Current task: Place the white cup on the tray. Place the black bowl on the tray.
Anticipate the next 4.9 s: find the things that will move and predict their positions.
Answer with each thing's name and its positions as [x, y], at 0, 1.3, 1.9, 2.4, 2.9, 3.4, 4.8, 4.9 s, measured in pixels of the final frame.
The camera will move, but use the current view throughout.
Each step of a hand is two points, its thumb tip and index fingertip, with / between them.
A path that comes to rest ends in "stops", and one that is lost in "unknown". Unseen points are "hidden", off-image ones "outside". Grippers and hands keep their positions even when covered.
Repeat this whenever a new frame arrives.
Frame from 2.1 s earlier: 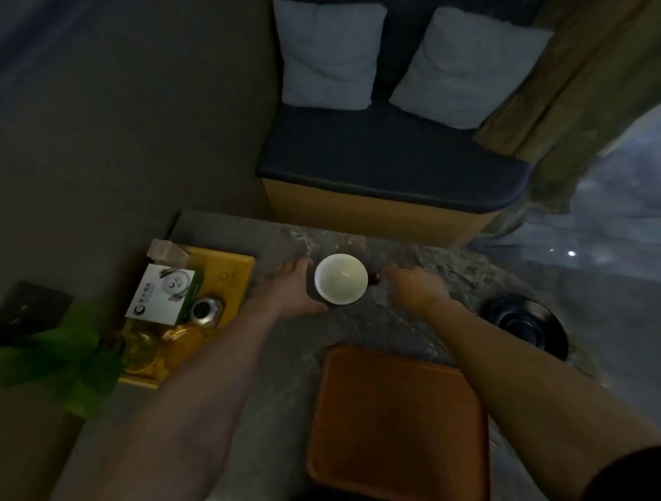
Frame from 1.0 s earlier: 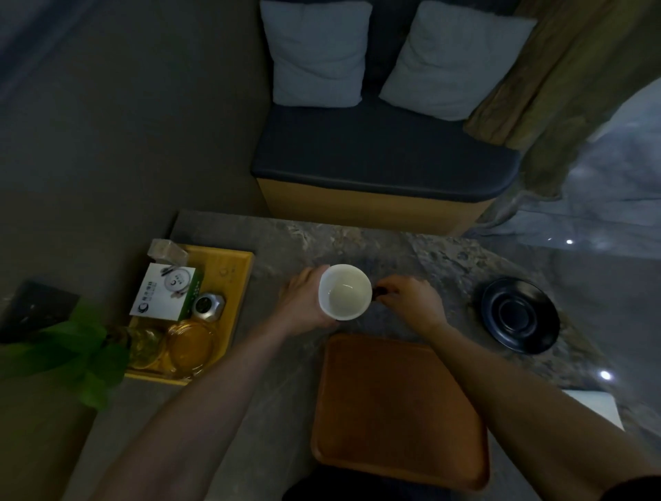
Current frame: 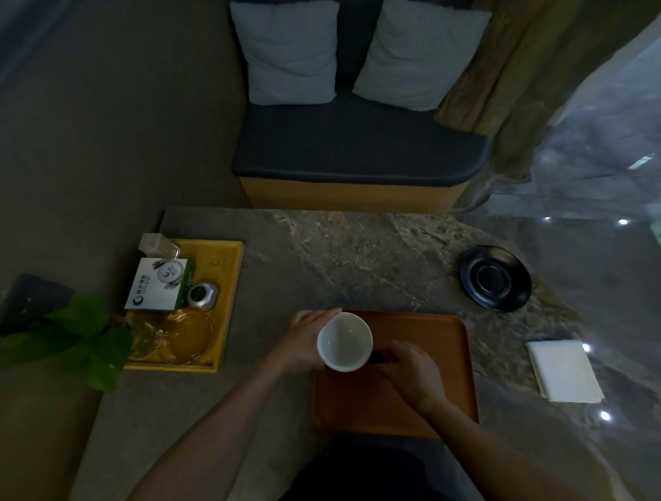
left hand: [338, 359]/[337, 306] [397, 447]/[389, 415] [473, 405]/[462, 375] [453, 330]/[438, 310] [468, 287]/[457, 263] [479, 309]/[459, 252] [490, 311]/[465, 249] [497, 315]/[466, 251]
right hand: [374, 362]/[373, 354] [501, 431]/[497, 421] [597, 423]/[583, 408] [575, 339]/[567, 325] [531, 303]/[530, 258] [509, 311]/[529, 258] [519, 316]/[538, 260] [526, 319]/[543, 261]

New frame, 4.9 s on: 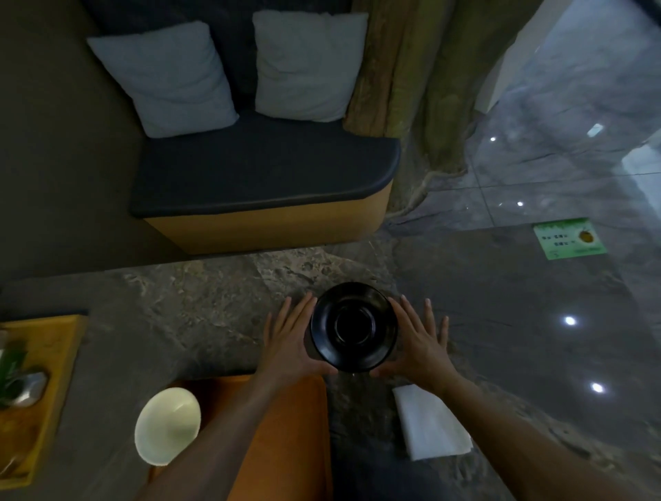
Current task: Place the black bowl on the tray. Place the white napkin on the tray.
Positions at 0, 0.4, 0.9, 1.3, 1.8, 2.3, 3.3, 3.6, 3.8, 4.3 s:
shallow black bowl: [354, 327] [355, 392] [339, 486] outside [271, 484] [274, 467] [277, 455] [274, 452] stops
left hand: [341, 370]/[313, 296] [343, 451]/[302, 356] outside/[280, 448] outside/[233, 469] outside/[222, 450] outside/[225, 437] outside/[224, 449] outside/[221, 448] outside/[221, 456] outside/[338, 493]
right hand: [369, 373]/[392, 297] [376, 447]/[397, 347] outside/[377, 427] outside/[332, 434] outside/[310, 430] outside/[314, 420] outside/[324, 435] outside/[323, 430] outside/[326, 436] [418, 494]/[421, 475]

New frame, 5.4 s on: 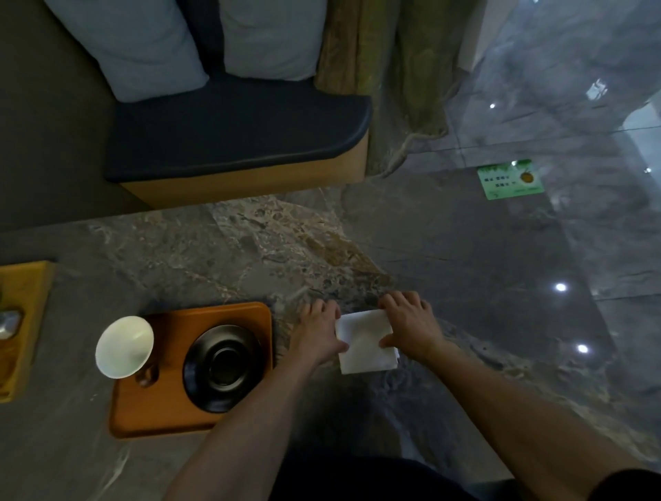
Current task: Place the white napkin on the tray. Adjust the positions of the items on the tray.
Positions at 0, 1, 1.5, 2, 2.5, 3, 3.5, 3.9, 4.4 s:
folded white napkin: [367, 341] [328, 376] [213, 418] [116, 442] [131, 424] [137, 404] stops
left hand: [346, 344]/[339, 312] [309, 365]/[301, 354] [173, 399]/[180, 389] [84, 419]/[90, 408] [113, 427]/[109, 404] [120, 412]/[117, 383] [128, 415]/[126, 388] [122, 419]/[124, 391] [97, 376]/[99, 319]
right hand: [380, 342]/[377, 305] [343, 353]/[346, 339] [224, 385]/[235, 376] [136, 426]/[145, 407] [147, 436]/[145, 409] [160, 410]/[168, 380] [160, 410]/[169, 373] [150, 410]/[165, 374] [117, 386]/[148, 336]

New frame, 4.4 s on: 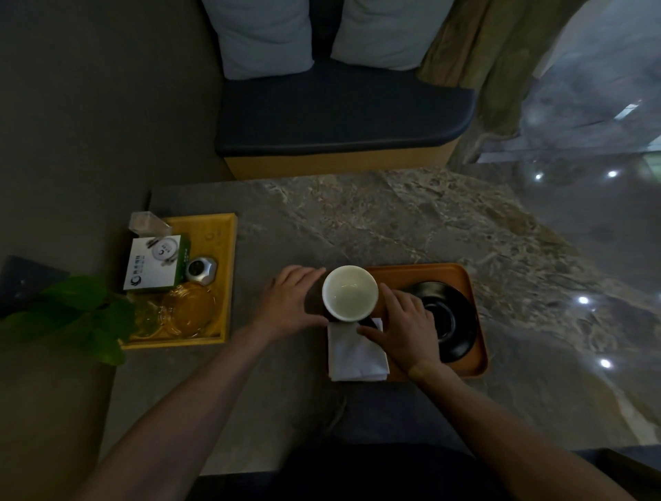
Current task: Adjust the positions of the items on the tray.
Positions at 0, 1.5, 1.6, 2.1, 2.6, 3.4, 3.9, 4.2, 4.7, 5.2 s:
left hand: [327, 319]/[321, 266] [335, 315]/[332, 264] [341, 316]/[332, 268] [346, 321]/[333, 269] [353, 314]/[338, 269] [345, 320]/[327, 274] [346, 352]/[332, 328] [382, 366]/[371, 344] [424, 362]/[399, 325] [430, 361]/[392, 319]
right hand: [358, 327]/[381, 282] [355, 322]/[371, 273] [359, 321]/[371, 271] [366, 322]/[376, 272] [367, 314]/[375, 267] [371, 315]/[391, 262] [408, 353]/[413, 321] [447, 363]/[448, 332] [486, 366]/[489, 315] [464, 362]/[479, 313]

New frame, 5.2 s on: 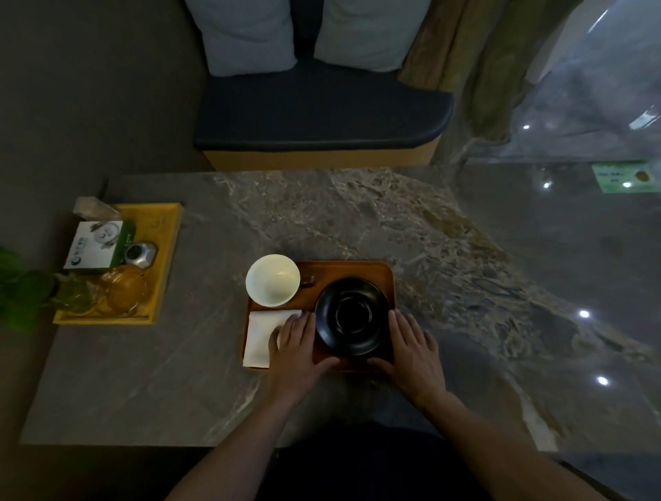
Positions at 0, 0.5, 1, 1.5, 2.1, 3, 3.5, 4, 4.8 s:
left hand: [338, 353]/[311, 311] [335, 348]/[309, 312] [339, 344]/[307, 298] [336, 348]/[308, 298] [336, 351]/[307, 302] [306, 344]/[299, 326] [256, 368]/[255, 335] [253, 365]/[259, 325] [256, 363]/[260, 324]
right hand: [368, 356]/[394, 311] [367, 352]/[394, 315] [363, 347]/[391, 296] [361, 351]/[388, 299] [362, 353]/[389, 300] [360, 352]/[366, 322] [302, 374]/[303, 338] [286, 379]/[291, 336] [292, 367]/[291, 330]

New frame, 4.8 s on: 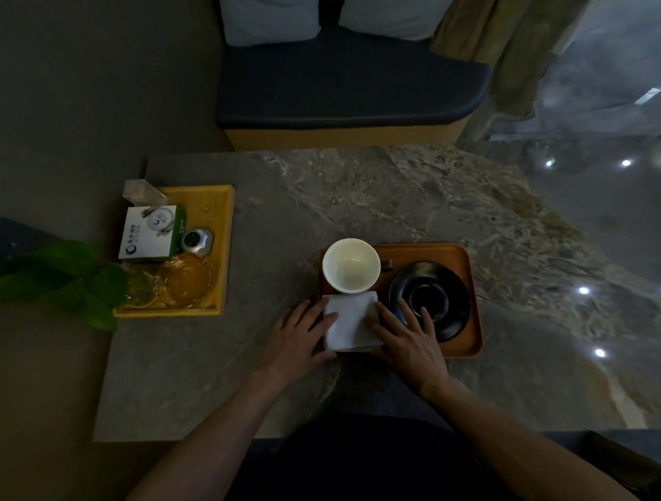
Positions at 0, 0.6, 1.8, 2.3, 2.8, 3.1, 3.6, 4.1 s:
right hand: [372, 354]/[368, 317] [377, 354]/[367, 322] [366, 346]/[370, 296] [367, 347]/[371, 297] [366, 347]/[371, 297] [363, 347]/[371, 297] [365, 348]/[370, 298] [374, 351]/[376, 310]

